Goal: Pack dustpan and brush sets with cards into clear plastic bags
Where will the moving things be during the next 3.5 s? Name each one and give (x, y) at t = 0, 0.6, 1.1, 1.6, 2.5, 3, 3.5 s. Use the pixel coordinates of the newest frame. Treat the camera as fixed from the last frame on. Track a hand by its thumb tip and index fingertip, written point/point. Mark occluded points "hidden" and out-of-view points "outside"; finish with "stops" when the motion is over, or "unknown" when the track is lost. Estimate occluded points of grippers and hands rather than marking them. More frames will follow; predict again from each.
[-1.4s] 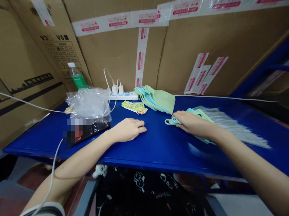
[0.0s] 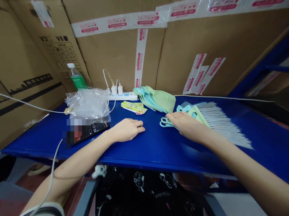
bunch of green and blue hand brushes: (203, 120) (200, 127) (203, 127) (212, 115) (198, 122) (197, 126) (196, 126)
right hand: (178, 122)/(165, 123) (170, 120)/(169, 117) (176, 121)/(171, 118) (176, 111)/(176, 118) (171, 119)/(171, 122) (175, 121)/(168, 116) (175, 120)/(171, 113)

